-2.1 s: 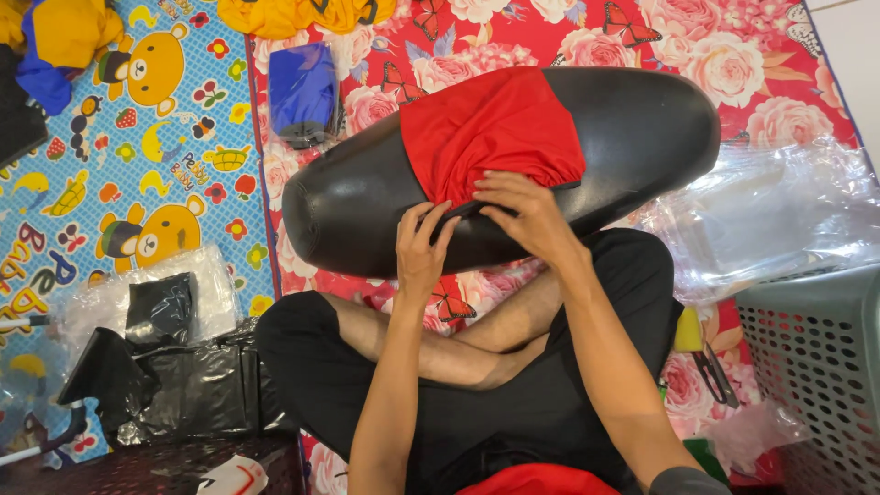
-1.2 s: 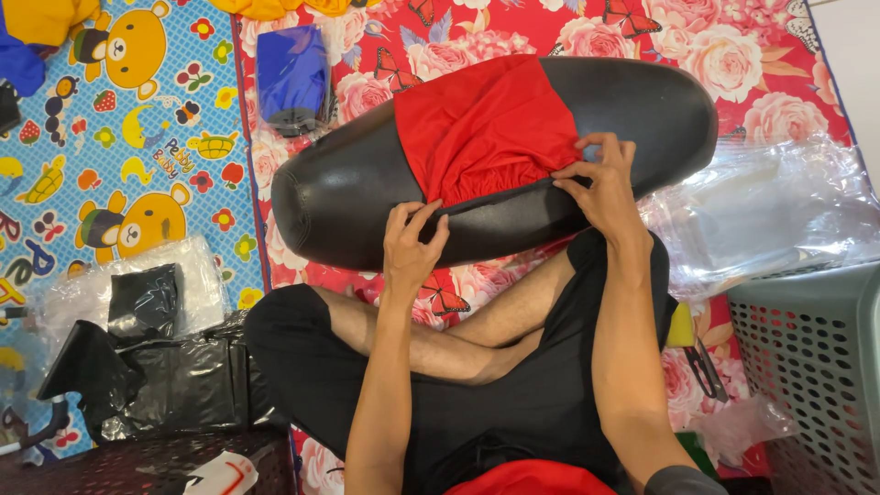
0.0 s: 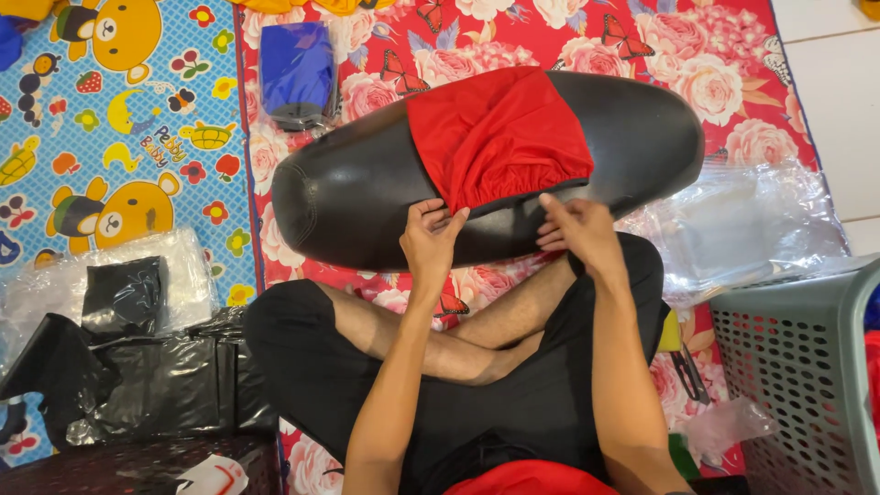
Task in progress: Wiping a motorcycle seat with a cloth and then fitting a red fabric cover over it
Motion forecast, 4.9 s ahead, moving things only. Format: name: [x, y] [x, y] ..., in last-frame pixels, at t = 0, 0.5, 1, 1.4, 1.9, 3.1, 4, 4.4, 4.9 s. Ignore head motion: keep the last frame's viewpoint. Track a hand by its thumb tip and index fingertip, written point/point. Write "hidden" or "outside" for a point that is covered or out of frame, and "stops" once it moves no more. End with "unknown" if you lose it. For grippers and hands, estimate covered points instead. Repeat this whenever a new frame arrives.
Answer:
red fabric cover with black trim: [499, 138] [497, 150] [451, 178] [452, 170] [455, 173] [467, 166] [458, 168] [457, 168] [464, 162]
left hand: [467, 213]/[441, 206] [500, 234]/[471, 227] [545, 274]/[524, 263] [489, 245]/[502, 199] [495, 235]/[503, 213] [416, 160]/[418, 169] [396, 151]/[400, 168] [395, 145]/[392, 153] [402, 133]/[398, 146]
right hand: [541, 196]/[548, 216] [534, 184]/[526, 198] [495, 164]/[496, 166] [505, 157]/[511, 157] [549, 179]/[527, 156] [520, 143]/[524, 150] [519, 135]/[522, 152] [513, 134]/[530, 141] [530, 126]/[533, 131]

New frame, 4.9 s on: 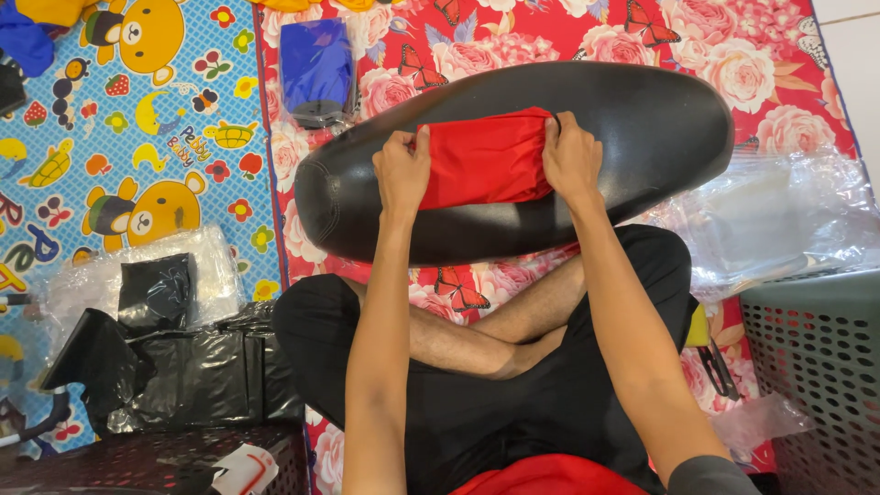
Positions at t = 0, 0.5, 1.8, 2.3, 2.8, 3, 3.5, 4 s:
left hand: [423, 130]/[419, 143] [421, 132]/[414, 146] [422, 134]/[411, 138] [490, 186]/[474, 138] [531, 168]/[523, 127] [529, 171]/[517, 129] [467, 152]/[452, 118] [553, 171]/[535, 119]
right hand: [553, 121]/[556, 126] [542, 118]/[542, 119] [520, 158]/[508, 131] [519, 160]/[507, 130] [519, 163]/[504, 139] [521, 162]/[506, 137] [527, 158]/[511, 125] [536, 158]/[527, 125]

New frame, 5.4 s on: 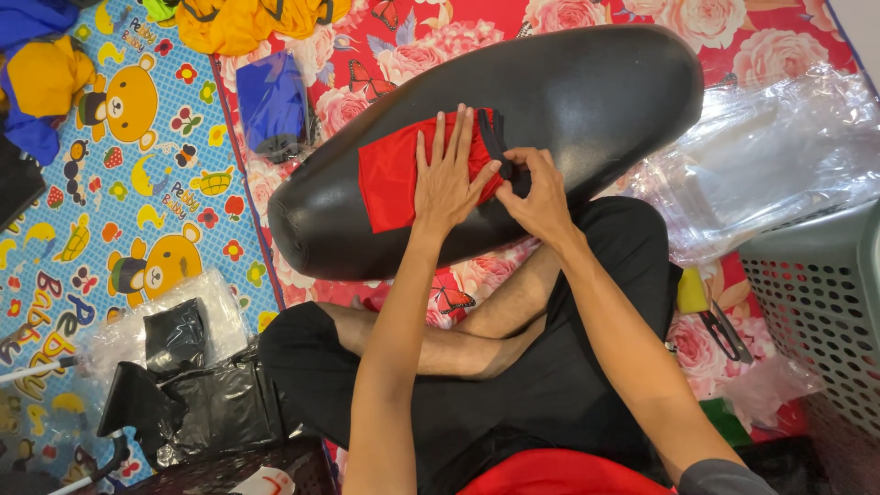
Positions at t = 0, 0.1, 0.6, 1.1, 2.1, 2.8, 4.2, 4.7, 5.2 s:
red fabric cover with black trim: [428, 169] [429, 170] [431, 168] [434, 162] [437, 161] [449, 190] [594, 325] [596, 333] [603, 376]
left hand: [499, 161]/[471, 110] [503, 167]/[472, 113] [499, 168]/[466, 115] [435, 159]/[404, 131] [401, 165]/[373, 142] [396, 175]/[386, 150] [539, 267]/[544, 275] [552, 272]/[558, 277] [594, 217]/[590, 216]
right hand: [507, 179]/[506, 157] [505, 162]/[504, 154] [492, 128]/[500, 126] [492, 119]/[495, 123] [483, 122]/[506, 121] [489, 175]/[490, 164] [655, 337]/[649, 309] [659, 354]/[659, 325] [663, 387]/[660, 354]

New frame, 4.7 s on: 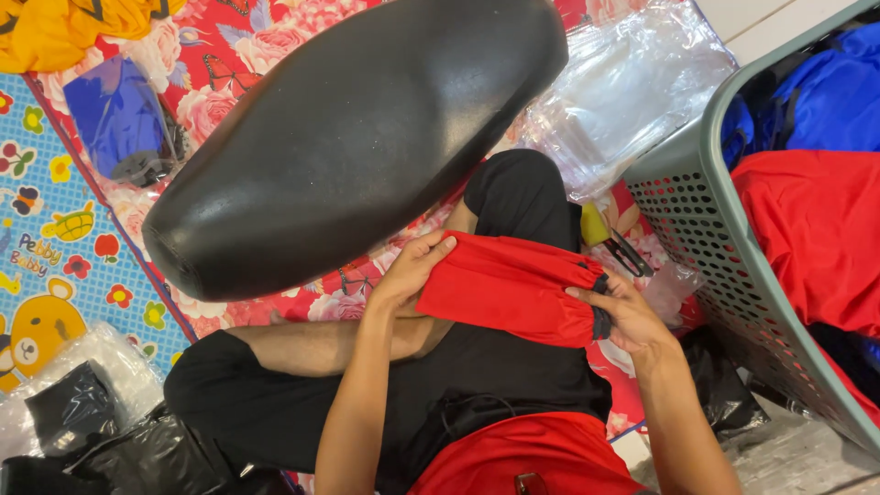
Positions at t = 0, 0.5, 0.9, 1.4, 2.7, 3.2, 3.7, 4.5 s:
red fabric cover with black trim: [512, 287] [527, 326] [533, 339] [532, 337] [534, 339] [532, 337] [533, 339] [523, 333]
clear plastic bag: hidden hidden hidden hidden hidden hidden [621, 100] [476, 58]
left hand: [458, 239]/[466, 242] [482, 176]/[480, 175] [596, 162]/[620, 127] [596, 151]/[598, 151] [597, 148]/[603, 121] [603, 120]/[604, 125] [606, 141]/[606, 141] outside
right hand: [571, 292]/[566, 266] [580, 321]/[572, 291] [572, 332]/[563, 302] [562, 324]/[555, 299] [569, 326]/[561, 300] stops

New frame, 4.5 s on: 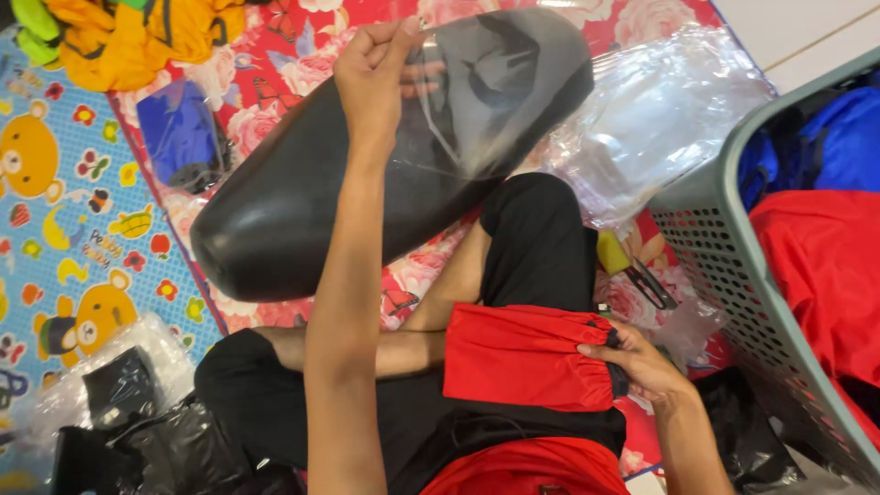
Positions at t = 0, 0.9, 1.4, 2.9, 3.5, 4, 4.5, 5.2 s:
red fabric cover with black trim: [531, 357] [529, 353] [529, 353] [447, 293] [409, 271] [417, 274] [411, 258] [406, 253]
clear plastic bag: [488, 94] [170, 158] hidden [258, 220] [250, 225] [253, 224] stops
left hand: [413, 28]/[413, 33] outside [205, 178]/[224, 144] [331, 243]/[331, 239] [306, 244]/[306, 238] [328, 245]/[316, 233] [312, 260]/[321, 240] [323, 274]/[339, 244]
right hand: [579, 351]/[570, 327] [578, 346]/[569, 330] [577, 343]/[567, 329] [492, 288]/[487, 262] [449, 260]/[439, 234] [456, 260]/[446, 234] [454, 248]/[446, 224] [443, 249]/[440, 221]

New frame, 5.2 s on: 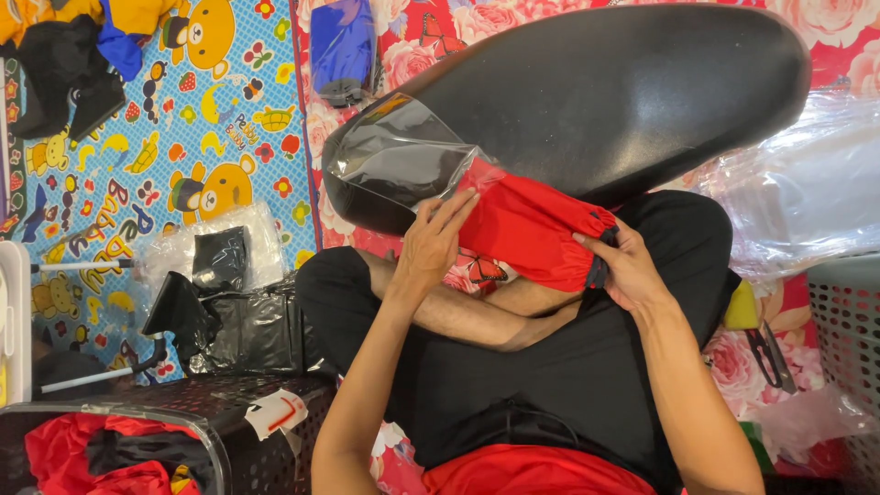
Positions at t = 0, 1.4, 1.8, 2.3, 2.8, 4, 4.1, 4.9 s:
red fabric cover with black trim: [532, 227] [520, 211] [514, 216] [502, 248] [504, 249] [506, 221] [511, 226] [577, 317]
left hand: [451, 219]/[479, 195] [445, 223]/[466, 196] [417, 210]/[423, 196] [411, 212]/[408, 210] [395, 220]/[403, 213] [409, 216]/[400, 203] [411, 216]/[400, 203] [510, 307]/[520, 291]
right hand: [574, 236]/[579, 207] [549, 231]/[560, 208] [555, 234]/[565, 210] [547, 251]/[548, 222] [551, 252]/[548, 232] [570, 236]/[574, 239] [576, 238]/[583, 244] [641, 315]/[637, 281]

